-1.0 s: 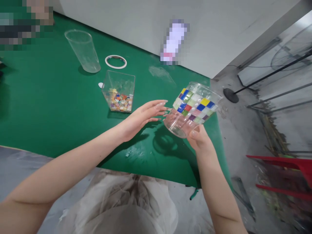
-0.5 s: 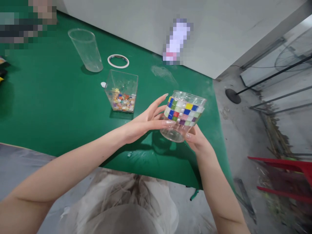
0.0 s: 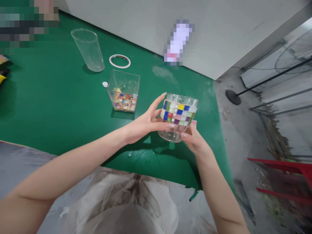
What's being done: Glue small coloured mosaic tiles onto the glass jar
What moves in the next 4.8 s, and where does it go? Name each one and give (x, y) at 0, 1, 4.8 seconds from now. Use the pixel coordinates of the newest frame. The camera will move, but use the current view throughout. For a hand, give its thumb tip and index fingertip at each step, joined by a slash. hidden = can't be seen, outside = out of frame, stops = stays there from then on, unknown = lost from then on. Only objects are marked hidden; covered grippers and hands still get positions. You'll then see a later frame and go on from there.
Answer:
mosaic-tiled glass jar: (177, 117) (176, 118) (172, 112)
left hand: (174, 126)/(165, 94) (174, 127)/(163, 93) (152, 105)/(152, 100)
right hand: (178, 135)/(167, 121) (177, 135)/(165, 121) (185, 121)/(200, 107)

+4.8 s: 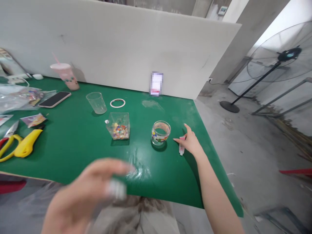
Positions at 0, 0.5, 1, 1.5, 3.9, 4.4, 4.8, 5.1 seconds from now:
clear square tub of mosaic tiles: (119, 127) (119, 127) (119, 127) (119, 127) hidden (113, 123) (113, 120) (113, 120)
left hand: (140, 131)/(141, 127) (117, 127)/(122, 130) (119, 141)/(122, 139) (123, 135)/(121, 132) unknown
right hand: (174, 138)/(185, 124) (175, 134)/(182, 125) (176, 131)/(186, 123) (175, 133)/(184, 123) (168, 145)/(177, 122) (170, 142)/(179, 122) (172, 138)/(178, 123) (169, 141)/(175, 124)

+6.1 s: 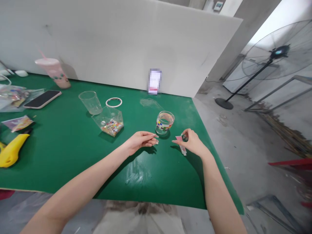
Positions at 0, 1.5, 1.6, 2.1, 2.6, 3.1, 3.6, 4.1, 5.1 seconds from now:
pink glue tube: (181, 145) (181, 145) (170, 146) (173, 146) (179, 136) (176, 137) (174, 139) (178, 137) (174, 130)
small mosaic tile: (156, 138) (161, 142) (162, 143) (160, 142) (163, 146) (164, 148) (164, 149) (164, 148) hidden
left hand: (155, 136)/(156, 137) (162, 140)/(159, 144) (164, 142)/(161, 147) (163, 141)/(160, 146) (167, 147)/(166, 151) (165, 148)/(165, 151) (166, 149)/(164, 152) (165, 146)/(164, 152) (151, 131)/(152, 134)
right hand: (174, 142)/(182, 137) (168, 142)/(174, 154) (167, 143)/(174, 153) (166, 145)/(171, 149) (176, 132)/(170, 132) (174, 134)/(169, 136) (170, 136)/(166, 138) (173, 133)/(171, 139) (171, 124)/(165, 130)

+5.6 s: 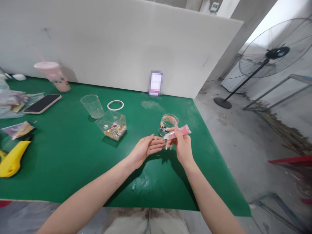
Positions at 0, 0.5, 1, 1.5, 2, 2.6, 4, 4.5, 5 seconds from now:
left hand: (155, 135)/(161, 139) (155, 133)/(169, 135) (155, 132)/(170, 132) (154, 131)/(173, 134) (153, 130)/(173, 134) (153, 130)/(173, 134) (157, 135)/(172, 133) (158, 135)/(172, 134) (157, 134)/(170, 136)
right hand: (175, 127)/(167, 131) (168, 132)/(169, 132) (174, 132)/(176, 133) (172, 131)/(174, 134) (172, 132)/(173, 135) (171, 132)/(172, 136) (169, 133)/(170, 136) (169, 135)/(167, 139) (168, 136)/(166, 139)

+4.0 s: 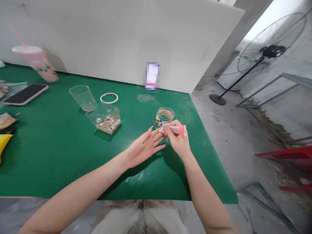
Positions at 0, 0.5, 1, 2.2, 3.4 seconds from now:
pink glue tube: (174, 130) (172, 132) (172, 133) (171, 132) (181, 129)
left hand: (152, 128)/(167, 127) (152, 128)/(167, 128) (152, 128)/(164, 129) (156, 133)/(164, 132) (156, 133)/(164, 132)
right hand: (164, 126)/(165, 129) (163, 129)/(162, 133) (163, 130)/(161, 133) (162, 130)/(162, 132) (171, 129)/(174, 134)

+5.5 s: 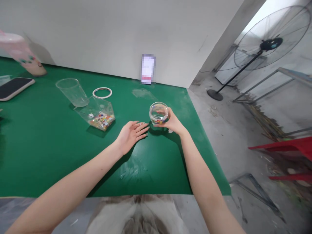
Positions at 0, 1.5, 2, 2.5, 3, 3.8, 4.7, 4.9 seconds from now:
left hand: (140, 123)/(144, 122) (134, 114)/(149, 119) (132, 113)/(150, 118) (131, 113)/(150, 118) (131, 113)/(149, 118) (132, 113)/(148, 118) (130, 113)/(148, 119) (129, 112)/(146, 120)

